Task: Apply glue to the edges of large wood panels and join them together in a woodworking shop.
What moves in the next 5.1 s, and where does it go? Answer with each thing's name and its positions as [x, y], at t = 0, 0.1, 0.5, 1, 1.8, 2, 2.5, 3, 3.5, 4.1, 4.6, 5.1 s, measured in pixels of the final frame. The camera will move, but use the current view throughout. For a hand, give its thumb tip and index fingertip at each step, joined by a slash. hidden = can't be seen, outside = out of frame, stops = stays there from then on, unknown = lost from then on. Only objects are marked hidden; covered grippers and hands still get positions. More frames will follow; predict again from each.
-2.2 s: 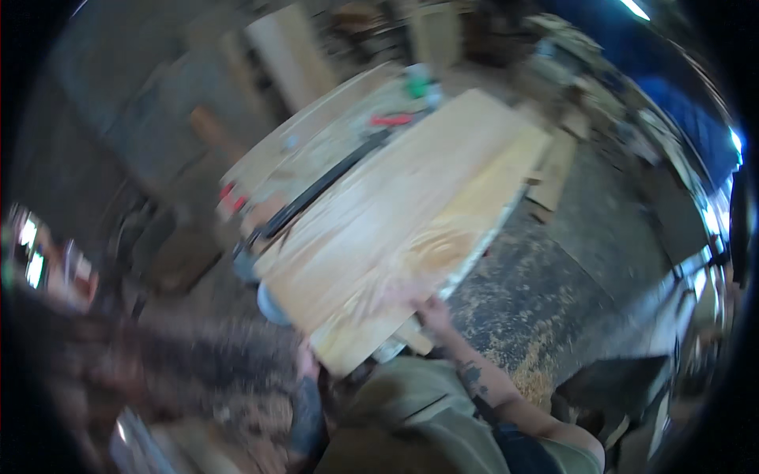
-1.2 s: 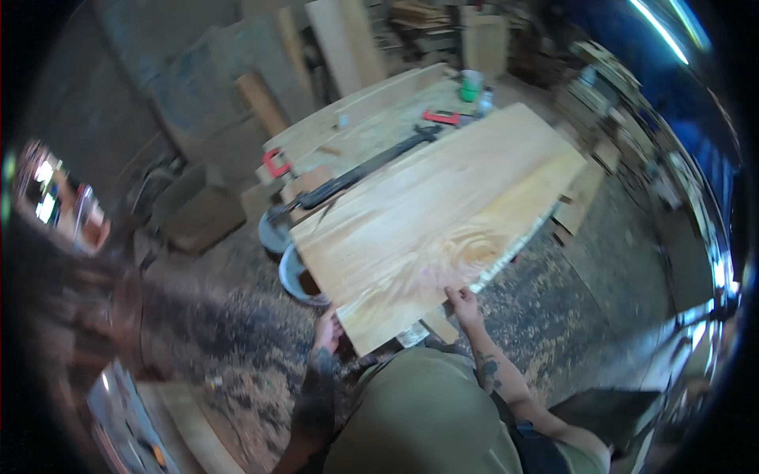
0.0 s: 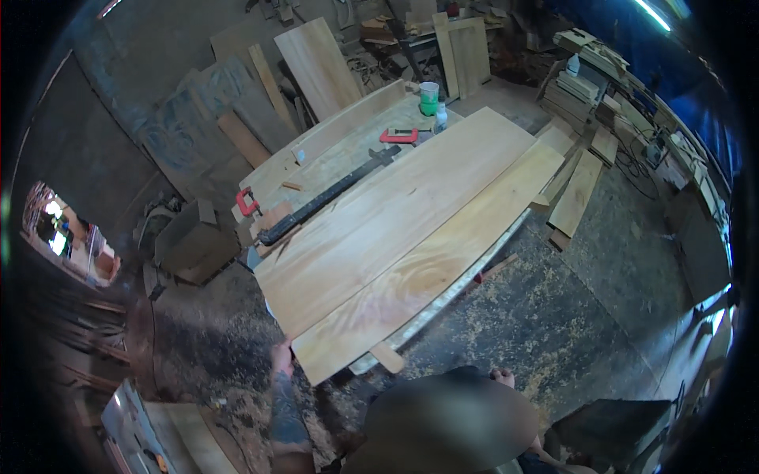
narrow yellowish wood plank: [436, 258] [432, 255] [443, 254] [439, 266] [456, 262] [457, 261] [476, 231] [473, 229] [466, 250] [452, 268] stops
wide pale wood panel: [391, 213] [391, 213] [391, 213] [391, 213] [391, 213] [391, 213] [391, 213] [391, 213] [391, 213] [393, 229] [374, 231] [387, 226]
left hand: [288, 334]/[295, 335] [279, 342]/[286, 342] [280, 342]/[279, 350] [274, 362]/[276, 372] [303, 352]/[282, 365] [304, 354]/[288, 365] [364, 236]/[339, 233] [372, 231]/[347, 228] [334, 317]/[312, 331] [389, 247]/[389, 255] [382, 255]/[384, 264] [393, 245]/[386, 258]
right hand: [493, 372]/[491, 372] [503, 376]/[501, 378] [534, 369]/[533, 372] [521, 278]/[519, 279] [538, 187]/[551, 189] [536, 189]/[549, 188] [526, 188]/[541, 191] [524, 187]/[538, 190] [534, 188]/[544, 185] [468, 190]/[468, 198] [468, 169]/[462, 181] [473, 168]/[474, 174]

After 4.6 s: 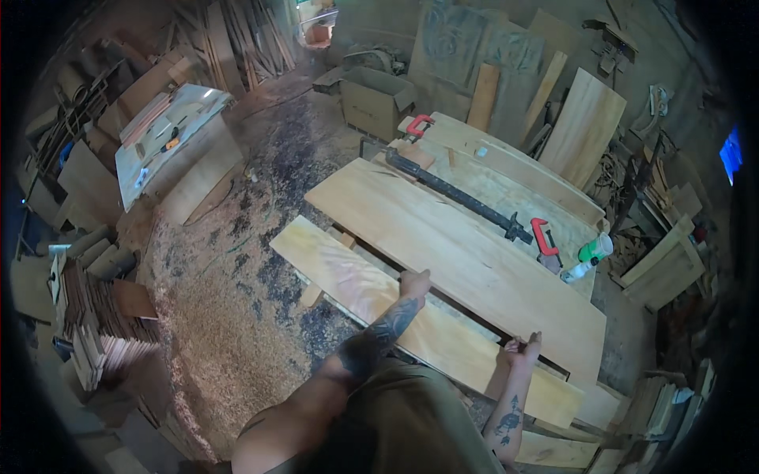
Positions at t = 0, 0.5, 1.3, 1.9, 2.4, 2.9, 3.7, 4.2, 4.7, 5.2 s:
wide pale wood panel: [463, 263] [469, 273] [496, 243] [511, 256] [504, 267] [480, 273] [494, 265] [513, 239] [501, 230] [504, 230]
white glue bottle with black cap: [580, 270] [580, 270] [580, 270] [580, 270] [580, 270] [580, 270] [623, 253] [603, 349] [556, 377] [560, 368]
left hand: [428, 272]/[422, 277] [432, 275]/[420, 273] [482, 213]/[462, 210] [518, 235]/[515, 219] [511, 243]/[506, 228] [487, 271]/[487, 257] [505, 249]/[506, 235] [529, 207]/[521, 195] [537, 211]/[529, 198] [542, 210]/[533, 195]
right hand: [540, 333]/[527, 331] [541, 338]/[534, 341] [590, 281]/[580, 287] [589, 268]/[578, 279] [585, 277]/[572, 296] [592, 255]/[600, 256] [624, 242]/[614, 242] [616, 344]/[620, 342] [586, 370]/[580, 365] [596, 368]/[591, 363]

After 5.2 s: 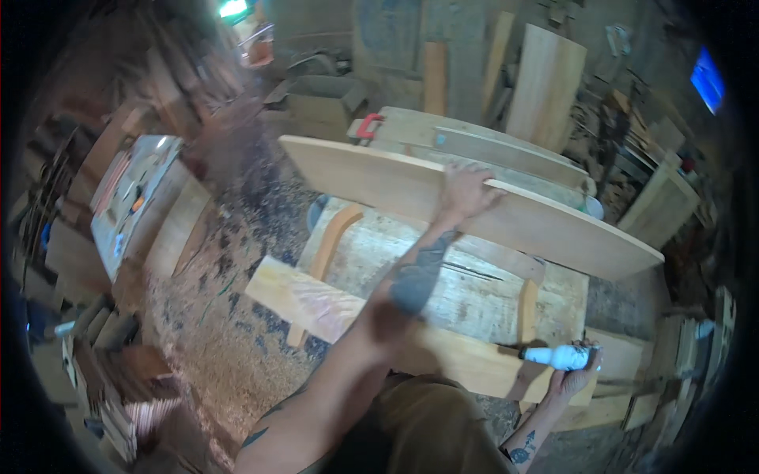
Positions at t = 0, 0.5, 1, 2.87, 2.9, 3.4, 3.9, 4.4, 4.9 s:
wide pale wood panel: [474, 213] [502, 216] [516, 219] [498, 217] stops
white glue bottle with black cap: [561, 357] [573, 355] [575, 358] [621, 210] [621, 208] [610, 188] [618, 203] [618, 210] [620, 214]
right hand: [600, 349]/[594, 344] [613, 352]/[604, 345] [612, 366]/[598, 354] [631, 181]/[632, 188] [629, 180]/[630, 187] [596, 166]/[605, 173] [623, 172]/[625, 180] [649, 191]/[641, 192] [656, 198]/[648, 199]

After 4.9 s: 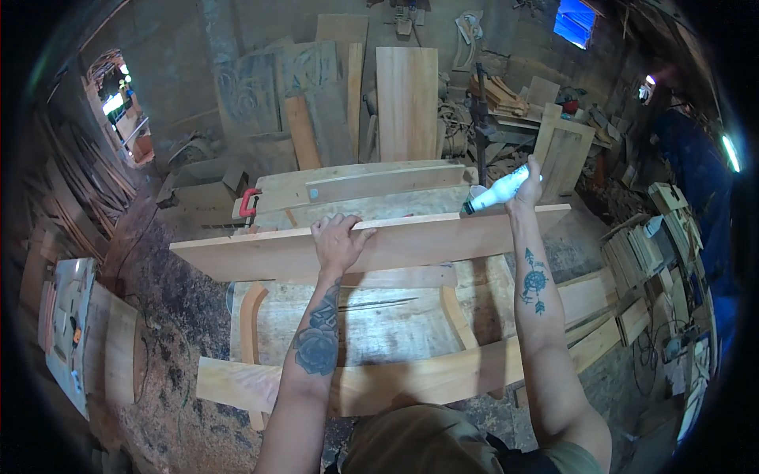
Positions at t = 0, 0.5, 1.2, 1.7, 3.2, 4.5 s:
wide pale wood panel: [382, 245] [379, 245] [413, 245] [406, 246] [398, 248] [397, 243]
white glue bottle with black cap: [499, 190] [499, 192] [541, 203] [544, 234] [525, 188] [520, 182]
left hand: [373, 232]/[359, 224] [371, 233]/[355, 226] [351, 226]/[328, 208] [356, 231]/[343, 223] [370, 241]/[354, 233] [366, 236]/[351, 229]
right hand: [532, 157]/[525, 162] [527, 158]/[520, 167] [534, 178]/[550, 176] [589, 230]/[574, 223] [531, 155]/[532, 163] [521, 153]/[524, 162]

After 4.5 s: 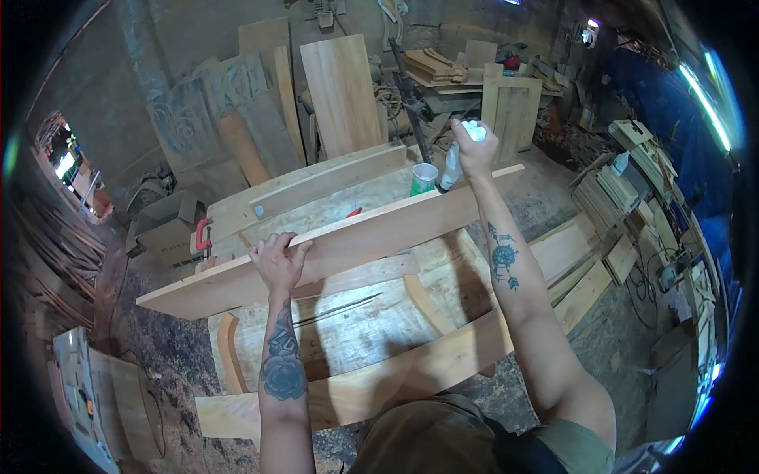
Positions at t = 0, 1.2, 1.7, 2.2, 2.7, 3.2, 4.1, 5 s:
wide pale wood panel: [344, 244] [333, 250] [330, 253] [329, 252] [329, 253] [329, 253] [329, 253] [338, 246]
white glue bottle with black cap: [460, 152] [459, 164] [455, 160] [457, 159] [466, 163] [462, 160] [461, 158] [431, 159]
right hand: [454, 121]/[461, 130] [484, 128]/[479, 133] [466, 116]/[464, 124] [470, 115]/[467, 123] [489, 127]/[483, 133] [480, 118]/[476, 123] [473, 115]/[471, 122] [428, 124]/[436, 133]

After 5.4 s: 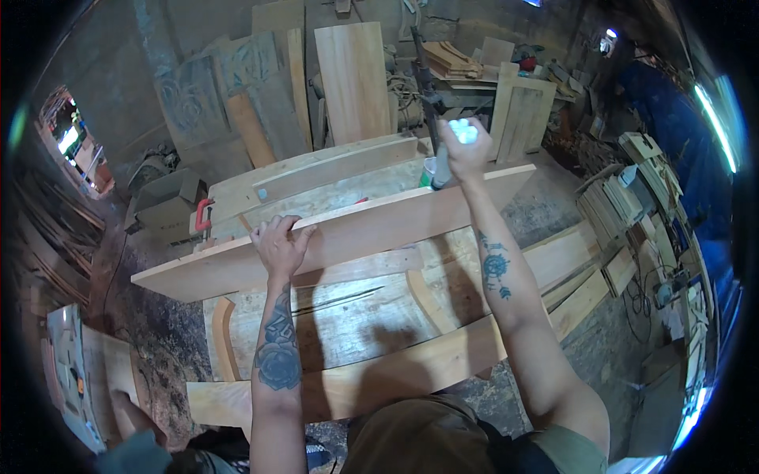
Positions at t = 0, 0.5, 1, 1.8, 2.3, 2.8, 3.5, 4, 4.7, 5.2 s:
wide pale wood panel: [344, 237] [343, 236] [346, 231] [343, 238] [344, 237] [343, 267] [354, 295] [363, 290] [439, 270] [439, 270]
white glue bottle with black cap: [454, 145] [491, 164] [510, 226] [492, 160] [494, 159] [499, 281] [504, 330] [509, 336] [482, 413] [566, 431]
left hand: [315, 229]/[298, 224] [315, 228]/[298, 223] [312, 227]/[297, 221] [320, 238]/[303, 231] [321, 237]/[305, 231] [331, 293]/[317, 283] [339, 348]/[347, 333] [349, 345]/[357, 328] [480, 421]/[498, 401] [568, 441]/[579, 433]
right hand: [442, 123]/[453, 132] [492, 151]/[512, 131] [541, 215]/[550, 203] [517, 123]/[511, 131] [524, 129]/[517, 136] [539, 258]/[519, 262] [543, 311]/[527, 312] [540, 323]/[530, 328] [518, 399]/[500, 397] [557, 449]/[543, 442]

